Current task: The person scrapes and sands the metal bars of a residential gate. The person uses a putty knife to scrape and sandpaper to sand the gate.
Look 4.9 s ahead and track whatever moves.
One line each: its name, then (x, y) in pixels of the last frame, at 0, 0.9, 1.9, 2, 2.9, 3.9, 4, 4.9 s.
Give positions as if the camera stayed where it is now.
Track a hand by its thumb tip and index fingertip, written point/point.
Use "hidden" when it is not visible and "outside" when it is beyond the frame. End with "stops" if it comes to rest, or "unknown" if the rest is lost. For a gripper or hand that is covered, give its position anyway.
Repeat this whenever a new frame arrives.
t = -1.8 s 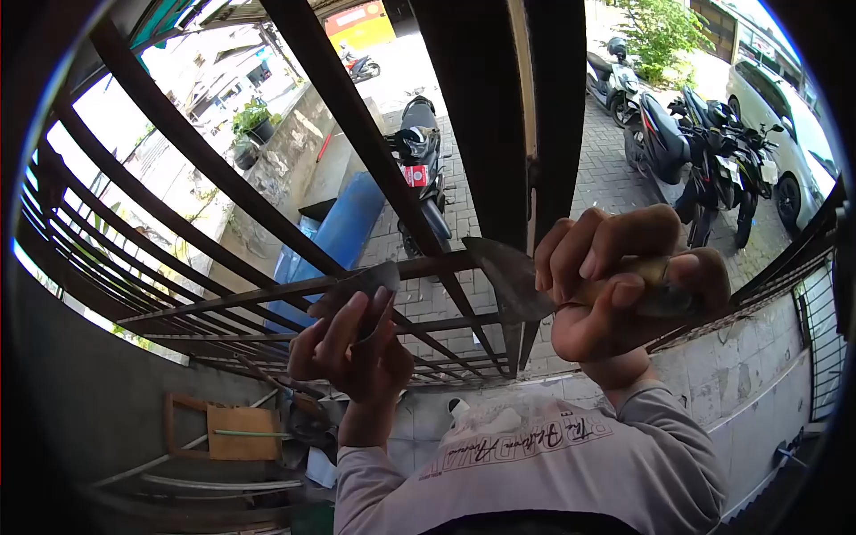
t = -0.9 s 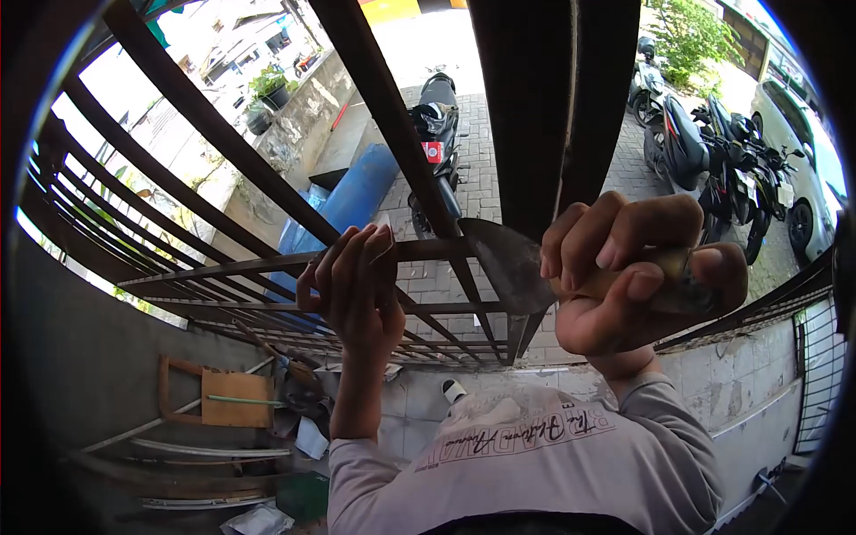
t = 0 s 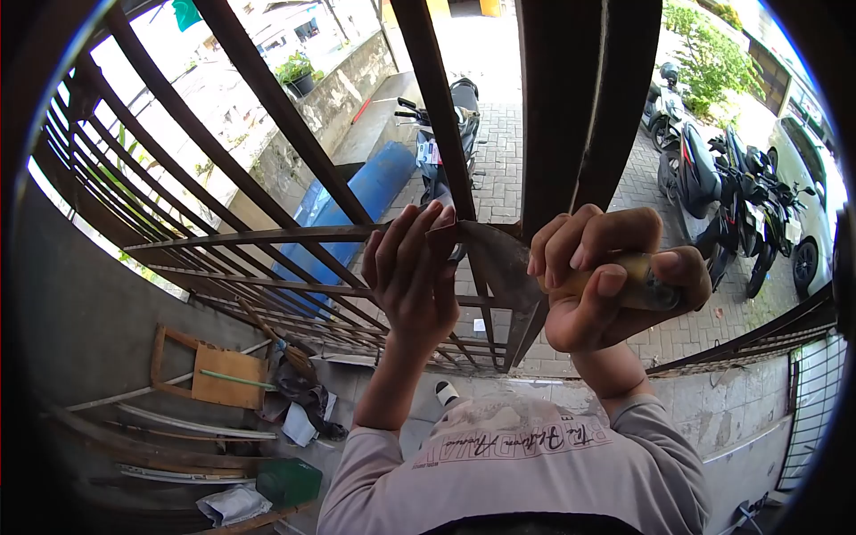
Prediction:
putty knife with yellow wooden handle: (551, 277) (543, 305) (533, 315) (527, 322) (532, 324) (536, 325) (532, 325) (522, 328)
folded piece of sandpaper: (436, 241) (399, 222) (399, 224) (444, 228) (387, 207) (394, 215) (407, 214) (426, 207)
left hand: (437, 255)/(440, 214) (410, 243)/(410, 208) (408, 248)/(407, 212) (447, 255)/(451, 218) (411, 248)/(411, 209) (406, 240)/(404, 208) (420, 239)/(418, 208) (435, 241)/(433, 210)
right hand: (612, 275)/(675, 252) (625, 422)/(613, 330) (574, 441)/(575, 384) (556, 449)/(555, 399) (533, 450)/(523, 392) (563, 451)/(579, 403) (555, 453)/(573, 409) (524, 459)/(547, 437)

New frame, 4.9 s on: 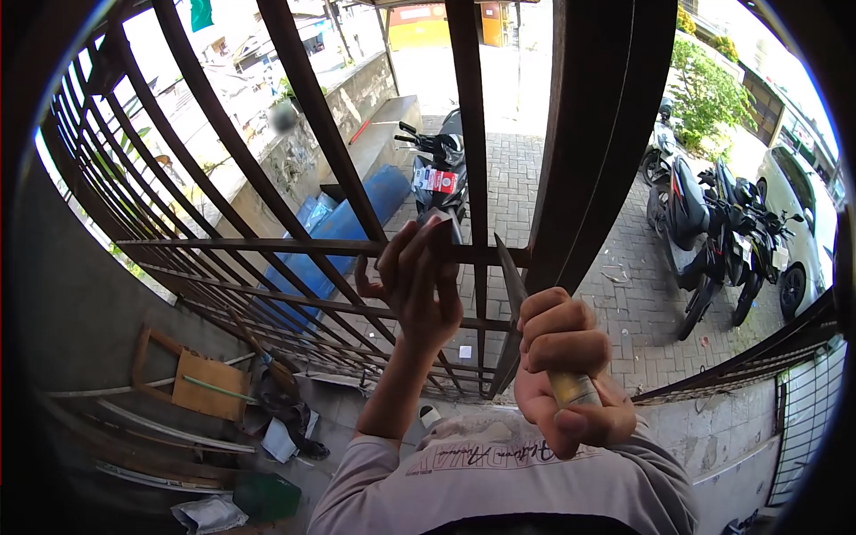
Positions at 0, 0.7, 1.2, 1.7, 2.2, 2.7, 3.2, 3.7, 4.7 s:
putty knife with yellow wooden handle: (542, 337) (577, 332) (612, 343) (602, 325) (600, 315) (604, 333) (607, 368) (559, 401) (597, 360)
folded piece of sandpaper: (439, 227) (423, 226) (447, 236) (476, 248) (426, 239) (416, 239) (404, 230) (415, 267) (472, 240)
left hand: (445, 260)/(445, 231) (443, 265)/(445, 234) (456, 274)/(462, 243) (491, 292)/(495, 261) (452, 271)/(450, 239) (446, 265)/(449, 233) (420, 265)/(420, 233) (421, 304)/(420, 263) (481, 273)/(484, 244)
right hand: (542, 461)/(568, 435) (619, 445)/(643, 369) (653, 464)/(692, 392) (646, 447)/(672, 368) (654, 425)/(683, 341) (613, 421)/(666, 359) (580, 420)/(570, 347) (529, 424)/(550, 358) (606, 392)/(575, 338)

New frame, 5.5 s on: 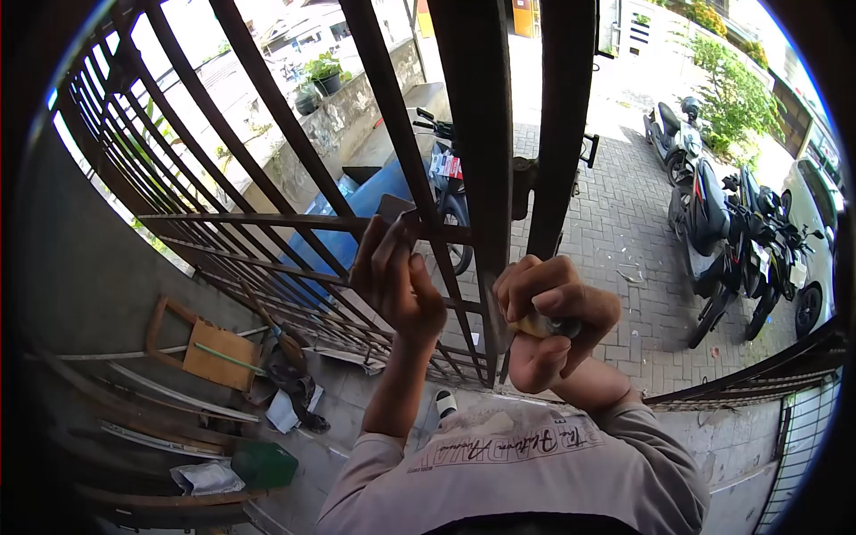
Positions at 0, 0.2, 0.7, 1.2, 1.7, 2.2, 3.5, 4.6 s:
putty knife with yellow wooden handle: (531, 322) (526, 328) (524, 315) (509, 330) (493, 351) (526, 302) (517, 292) (560, 366)
folded piece of sandpaper: (396, 217) (362, 219) (362, 217) (406, 217) (402, 216) (366, 208) (392, 221) (403, 223)
left hand: (406, 254)/(407, 222) (375, 244)/(373, 215) (366, 241)/(360, 220) (394, 243)/(395, 219) (402, 240)/(402, 217) (370, 234)/(371, 212) (396, 253)/(394, 231) (419, 246)/(414, 223)
right hand: (552, 366)/(543, 291) (535, 377)/(515, 310) (560, 353)/(524, 298) (523, 365)/(510, 307) (478, 385)/(454, 342) (568, 371)/(553, 281) (541, 399)/(554, 349) (559, 440)/(607, 414)

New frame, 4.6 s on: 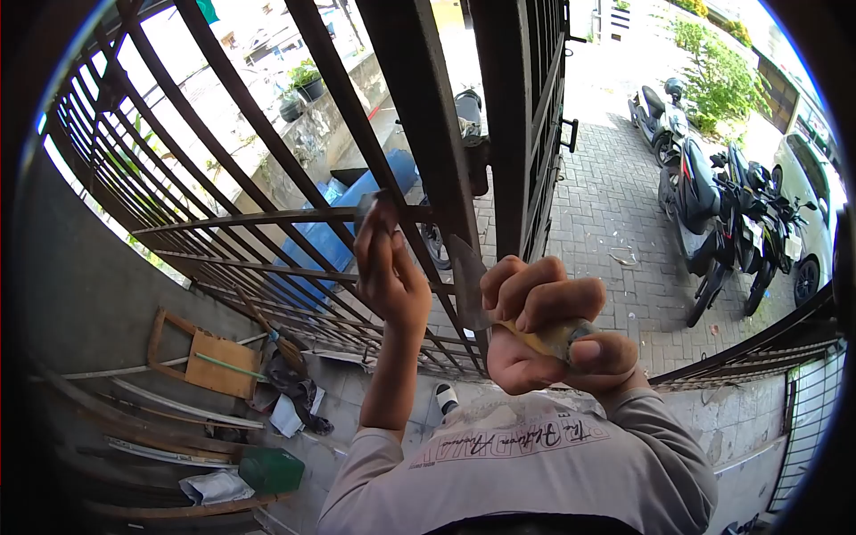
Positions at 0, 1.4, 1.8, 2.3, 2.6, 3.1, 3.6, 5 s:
putty knife with yellow wooden handle: (515, 321) (502, 323) (499, 293) (501, 299) (514, 297) (497, 309) (481, 295) (447, 224)
folded piece of sandpaper: (376, 210) (367, 209) (369, 209) (337, 204) (337, 203) (336, 203) (361, 202) (407, 341)
left hand: (392, 230)/(387, 210) (368, 235)/(363, 212) (380, 235)/(377, 215) (351, 226)/(351, 205) (344, 224)/(345, 203) (337, 226)/(338, 208) (355, 223)/(356, 202) (402, 346)/(406, 341)
right hand: (524, 400)/(568, 368) (475, 379)/(478, 334) (496, 328)/(495, 287) (483, 339)/(476, 299) (503, 330)/(488, 293) (490, 350)/(467, 310) (478, 323)/(462, 284) (545, 228)/(545, 115)

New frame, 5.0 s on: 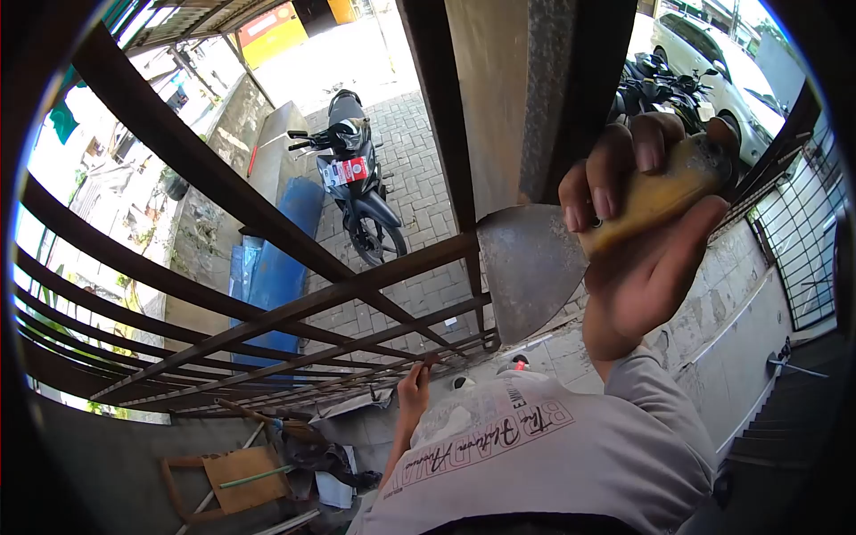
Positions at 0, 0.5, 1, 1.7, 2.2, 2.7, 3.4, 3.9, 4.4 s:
putty knife with yellow wooden handle: (595, 238) (579, 278) (578, 271) (612, 272) hidden hidden hidden hidden (670, 266)
folded piece of sandpaper: (425, 364) hidden hidden (478, 389) (421, 363) (400, 238) (432, 240) (405, 242) (441, 226)
left hand: (424, 371)/(423, 364) (417, 389)/(417, 389) (421, 407)/(422, 413) (477, 380)/(477, 385) (416, 364)/(413, 365) (400, 271)/(388, 253) (449, 278)/(439, 254) (459, 268)/(450, 240) (477, 259)/(465, 233)
right hand: (732, 220)/(712, 112) (700, 292)/(745, 228) (695, 260)/(724, 201) (608, 273)/(581, 245) (557, 325)/(551, 314) (576, 335)/(573, 328) (583, 330)/(579, 321) (570, 321)/(567, 316) (771, 273)/(722, 265)

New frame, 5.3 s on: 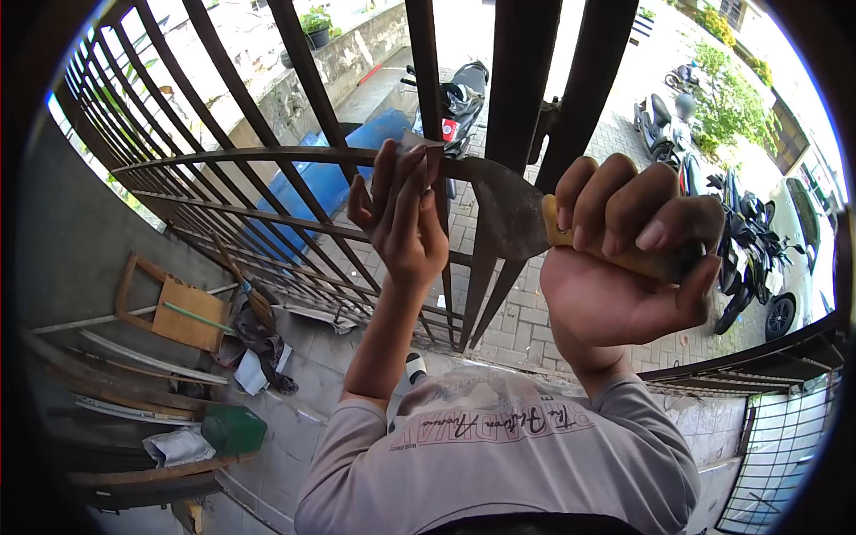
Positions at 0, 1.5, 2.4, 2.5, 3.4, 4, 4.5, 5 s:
putty knife with yellow wooden handle: (568, 225) (511, 192) (480, 215) (466, 210) (470, 202) (481, 195) (480, 205) (487, 232)
folded piece of sandpaper: (420, 156) (405, 169) (316, 146) (335, 158) (286, 152) (286, 158) (321, 160) (292, 152)
left hand: (419, 192)/(421, 158) (424, 200)/(422, 177) (315, 177)/(321, 153) (345, 183)/(353, 157) (298, 170)/(294, 149) (306, 180)/(306, 158) (320, 180)/(323, 155) (313, 170)/(316, 150)
right hand: (734, 275)/(662, 248) (700, 244)/(604, 185) (585, 319)/(555, 198) (595, 306)/(537, 188) (613, 313)/(543, 179) (627, 311)/(565, 165) (574, 289)/(510, 171) (492, 328)/(491, 212)

